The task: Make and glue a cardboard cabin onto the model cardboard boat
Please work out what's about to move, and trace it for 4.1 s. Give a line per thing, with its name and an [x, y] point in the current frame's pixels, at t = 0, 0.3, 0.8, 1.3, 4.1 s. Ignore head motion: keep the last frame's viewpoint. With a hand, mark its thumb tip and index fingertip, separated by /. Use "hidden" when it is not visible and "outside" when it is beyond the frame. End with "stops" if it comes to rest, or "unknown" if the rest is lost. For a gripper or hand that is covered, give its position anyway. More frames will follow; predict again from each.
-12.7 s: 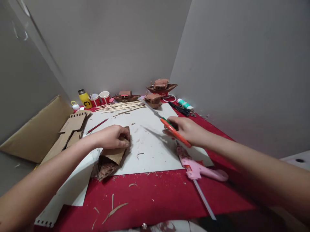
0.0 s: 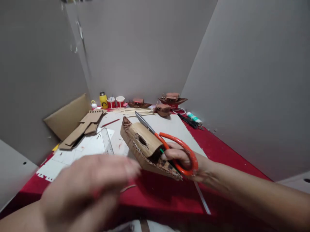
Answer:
model cardboard boat with tan curved roof: hidden [143, 145] [133, 141] [128, 139] [129, 139]
scissors with green and orange handles: hidden [151, 131] [139, 130] [157, 131] [156, 131]
left hand: [106, 179]/[110, 161] [121, 141]/[120, 119] [124, 145]/[122, 125] [124, 145]/[123, 132] [115, 138]/[116, 129]

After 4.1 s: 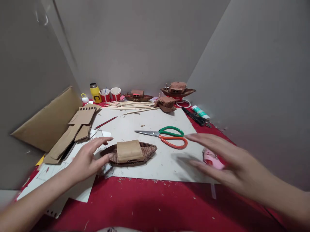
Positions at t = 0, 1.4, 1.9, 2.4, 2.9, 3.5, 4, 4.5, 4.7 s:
model cardboard boat with tan curved roof: [129, 154] [130, 153] [128, 155] [131, 157] [127, 159] [127, 159] [129, 153] [133, 161] [135, 165]
left hand: [112, 155]/[113, 141] [123, 161]/[124, 140] [126, 164]/[123, 140] [114, 156]/[123, 143] [117, 154]/[125, 152] [119, 155]/[123, 154] [114, 148]/[118, 151] [115, 149]/[120, 152] [117, 154]/[122, 156]

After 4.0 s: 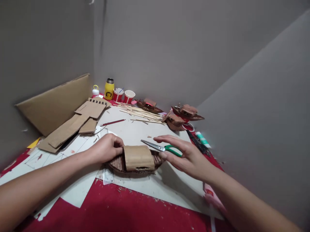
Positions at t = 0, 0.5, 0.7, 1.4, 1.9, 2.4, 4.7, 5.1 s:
model cardboard boat with tan curved roof: [137, 161] [156, 177] [151, 180] [143, 176] [144, 181] [141, 171] [144, 168] [144, 168]
small rectangular cardboard piece: [88, 127] [88, 127] [88, 127] [88, 127] [88, 127] [88, 125] [70, 108] [76, 107]
left hand: [121, 151]/[124, 156] [130, 155]/[133, 159] [129, 160]/[132, 164] [126, 165]/[132, 171] [128, 169]/[132, 172] [89, 129]/[88, 115] [63, 109]/[62, 109] [66, 113]/[58, 112]
right hand: [159, 154]/[153, 141] [169, 166]/[162, 153] [160, 164]/[154, 163] [152, 164]/[151, 167] [153, 166]/[148, 169] [151, 159]/[145, 161] unknown

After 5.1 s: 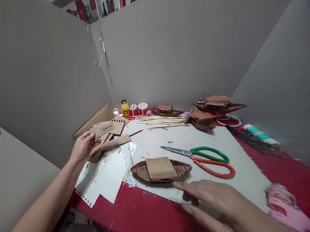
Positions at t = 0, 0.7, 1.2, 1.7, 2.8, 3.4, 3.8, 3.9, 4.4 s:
model cardboard boat with tan curved roof: [161, 171] [161, 171] [161, 171] [161, 171] [156, 186] [159, 186] [159, 186] [159, 186] [154, 188]
small rectangular cardboard piece: [103, 130] [174, 177] [184, 227] [218, 183] [189, 184] [161, 185] [164, 187] [164, 188] [181, 189]
left hand: [97, 134]/[93, 135] [144, 158]/[152, 160] [169, 211]/outside [141, 164]/[144, 155] [150, 172]/[152, 171] [147, 176]/[157, 176] [146, 177]/[159, 175] [146, 178]/[160, 175] [147, 175]/[154, 170]
right hand: [187, 197]/[174, 184] [182, 179]/[174, 173] [193, 222]/[194, 231] [219, 185]/[217, 183] [198, 191]/[197, 189] [164, 195]/[158, 191] [167, 197]/[158, 191] [167, 197]/[158, 191] [184, 203]/[180, 196]

